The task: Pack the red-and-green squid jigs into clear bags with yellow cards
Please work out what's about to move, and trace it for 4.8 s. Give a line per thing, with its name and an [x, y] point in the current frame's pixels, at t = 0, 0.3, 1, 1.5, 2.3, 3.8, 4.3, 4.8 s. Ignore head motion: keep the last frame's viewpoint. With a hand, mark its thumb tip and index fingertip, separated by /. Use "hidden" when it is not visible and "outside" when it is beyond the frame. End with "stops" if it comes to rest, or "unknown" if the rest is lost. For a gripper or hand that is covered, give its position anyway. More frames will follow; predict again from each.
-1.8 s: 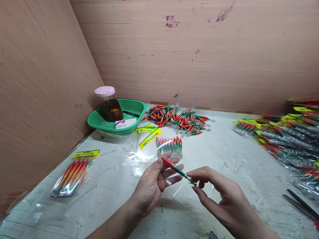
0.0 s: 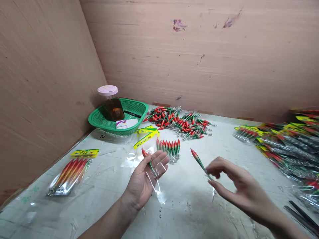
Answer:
clear bag with yellow card: [154, 166] [159, 169] [163, 171] [159, 171] [161, 168] [152, 169] [158, 169] [159, 170]
red-and-green squid jig: [150, 163] [154, 165] [158, 166] [156, 166] [156, 167] [147, 164] [152, 167] [152, 168]
red-and-green squid jig: [199, 161] [192, 162] [174, 163] [173, 169] [162, 170] [151, 162] [156, 164] [157, 165]
red-and-green squid jig: [178, 147] [178, 147] [178, 147] [178, 147] [178, 147] [192, 154] [164, 166] [160, 162]
left hand: [151, 155]/[159, 152] [158, 158]/[166, 157] [162, 162]/[165, 156] [159, 160]/[164, 155] [160, 160]/[167, 158] [150, 154]/[157, 151] [156, 158]/[162, 156] [157, 159]/[164, 157]

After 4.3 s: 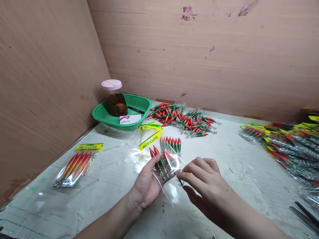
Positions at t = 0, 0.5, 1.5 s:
red-and-green squid jig: [169, 162] [164, 159] [159, 156]
red-and-green squid jig: [179, 145] [179, 145] [196, 194]
right hand: [187, 182]/[180, 183] [183, 170]/[187, 179] [235, 209]/[234, 194]

